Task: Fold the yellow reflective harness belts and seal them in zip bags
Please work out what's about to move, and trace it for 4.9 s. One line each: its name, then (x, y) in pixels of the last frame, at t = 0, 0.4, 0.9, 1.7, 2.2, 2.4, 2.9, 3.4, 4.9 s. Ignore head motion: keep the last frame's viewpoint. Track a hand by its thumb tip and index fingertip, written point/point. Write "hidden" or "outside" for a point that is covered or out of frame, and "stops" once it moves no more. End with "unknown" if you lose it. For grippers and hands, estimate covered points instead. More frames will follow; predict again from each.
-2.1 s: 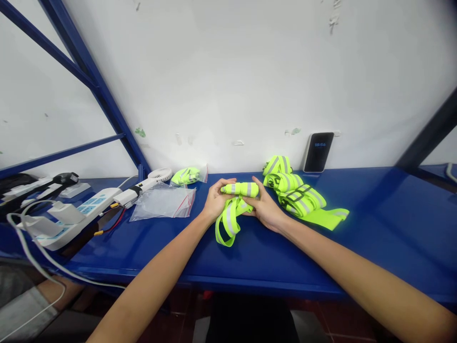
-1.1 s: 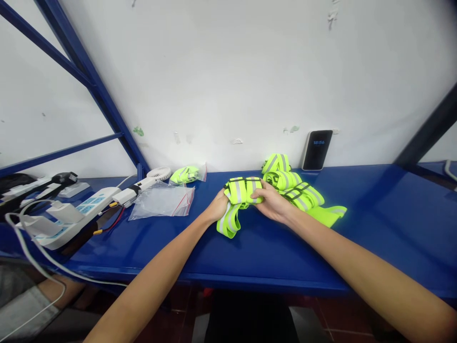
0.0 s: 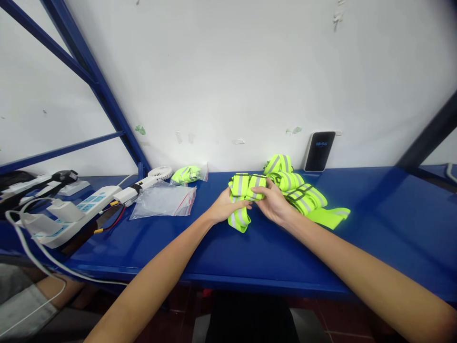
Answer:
yellow reflective harness belt: (244, 193) (243, 192) (245, 190) (240, 194) (235, 198) (237, 197) (248, 191) stops
left hand: (253, 203)/(250, 191) (250, 198)/(251, 195) (250, 201)/(246, 188) (245, 199)/(236, 179) (230, 190)/(228, 180) (231, 187)/(230, 181) (248, 195)/(243, 185) (243, 194)/(237, 188) (250, 195)/(242, 175)
right hand: (252, 189)/(260, 178) (252, 191)/(258, 179) (253, 189)/(260, 173) (250, 199)/(245, 184) (249, 211)/(229, 199) (240, 212)/(232, 199) (250, 188)/(253, 178) (254, 180)/(252, 182) (254, 181)/(253, 178)

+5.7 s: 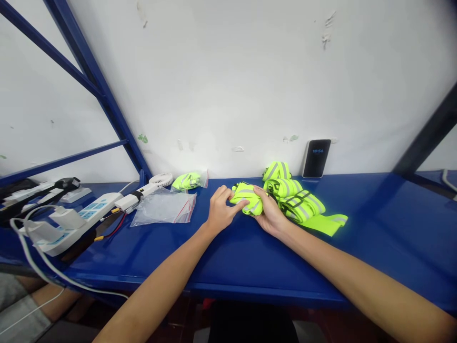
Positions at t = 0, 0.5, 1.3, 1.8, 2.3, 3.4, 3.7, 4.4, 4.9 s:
clear zip bag: (165, 207) (165, 207) (165, 207) (165, 207) (165, 207) (172, 208) (178, 206) (213, 196) (214, 199)
left hand: (247, 200)/(232, 204) (251, 201)/(240, 205) (248, 198)/(241, 203) (243, 198)/(245, 183) (244, 200)/(251, 193) (170, 228)/(187, 192) (189, 221)/(201, 190) (240, 218)/(237, 182) (241, 214)/(243, 187)
right hand: (253, 188)/(252, 185) (257, 187)/(259, 186) (257, 186)/(259, 187) (253, 186)/(254, 187) (254, 185)/(255, 188) (245, 195)/(250, 191) (244, 196)/(248, 193) (248, 192)/(252, 186) (247, 193)/(251, 187)

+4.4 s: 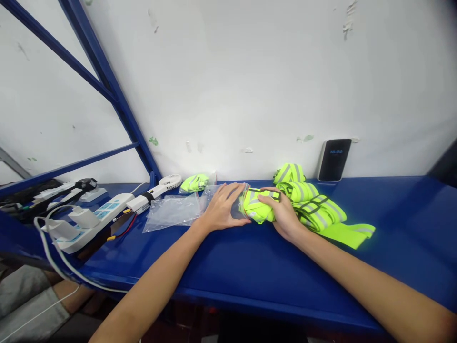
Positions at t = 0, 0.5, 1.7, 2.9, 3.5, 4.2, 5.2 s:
yellow reflective harness belt: (258, 205) (258, 208) (255, 208) (219, 205) (243, 248) (243, 247) (248, 250)
clear zip bag: (221, 201) (222, 203) (227, 202) (228, 207) (242, 246) (243, 244) (247, 247)
left hand: (250, 224)/(247, 185) (250, 220)/(253, 191) (253, 223)/(254, 191) (259, 222)/(262, 197) (223, 187)/(229, 202) (244, 214)/(241, 212) (246, 215)/(242, 214)
right hand: (258, 197)/(263, 191) (257, 198)/(262, 191) (258, 199)/(259, 192) (250, 220)/(243, 223) (258, 199)/(266, 217) (248, 212)/(258, 220) (255, 210)/(252, 212)

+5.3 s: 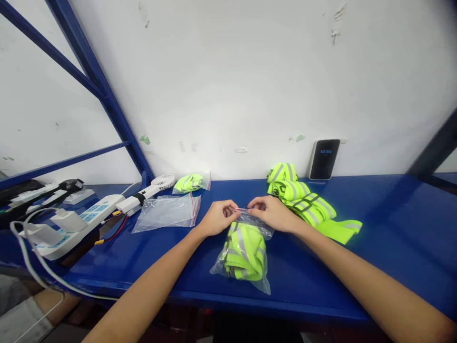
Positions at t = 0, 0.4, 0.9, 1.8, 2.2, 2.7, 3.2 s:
yellow reflective harness belt: (244, 252) (246, 254) (248, 253) (248, 254) (246, 253) (237, 242) (232, 237)
clear zip bag: (243, 248) (245, 250) (246, 251) (246, 251) (246, 250) (237, 236) (232, 231)
left hand: (243, 214)/(239, 214) (238, 207)/(237, 211) (239, 208)/(238, 211) (244, 212)/(243, 214) (240, 212)/(237, 216) (231, 203)/(227, 207) (227, 197)/(226, 201)
right hand: (248, 211)/(247, 212) (247, 211)/(245, 217) (246, 211)/(247, 217) (244, 212)/(246, 217) (246, 213)/(248, 218) (255, 208)/(256, 213) (253, 203)/(263, 209)

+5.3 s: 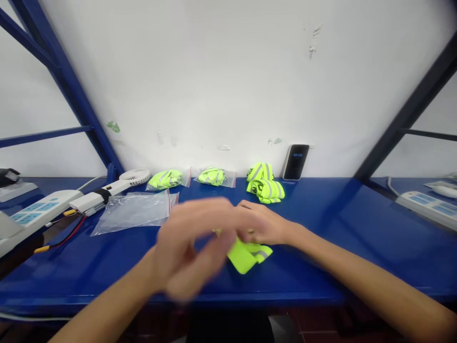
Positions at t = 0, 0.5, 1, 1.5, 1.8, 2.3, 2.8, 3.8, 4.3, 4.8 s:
yellow reflective harness belt: (246, 248) (240, 231) (242, 240) (249, 248) (248, 252) (248, 254) (238, 254) (237, 255) (232, 253) (233, 255)
left hand: (237, 237)/(263, 235) (226, 214)/(237, 190) (221, 199)/(220, 191) (225, 203)/(223, 196) (223, 201)/(226, 203) (229, 211)/(231, 187) (228, 205)/(228, 203) (232, 206)/(233, 199) (224, 200)/(225, 193) (226, 204)/(229, 195)
right hand: (248, 237)/(230, 216) (246, 198)/(241, 192) (258, 231)/(242, 194) (250, 208)/(236, 196) (244, 214)/(234, 201) (248, 195)/(243, 188) (238, 215)/(236, 195) (241, 206)/(237, 199) (234, 200)/(228, 196) (238, 204)/(231, 193)

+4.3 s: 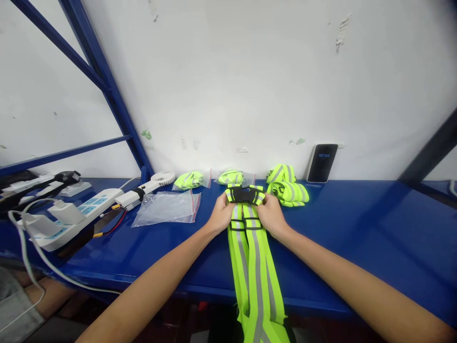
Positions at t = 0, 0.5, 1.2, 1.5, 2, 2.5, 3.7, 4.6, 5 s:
right hand: (251, 201)/(245, 196) (256, 204)/(249, 194) (246, 205)/(244, 193) (249, 200)/(245, 191) (251, 201)/(251, 192) (251, 201)/(249, 192) (256, 202)/(259, 183) (252, 210)/(252, 188) (258, 192)/(248, 189)

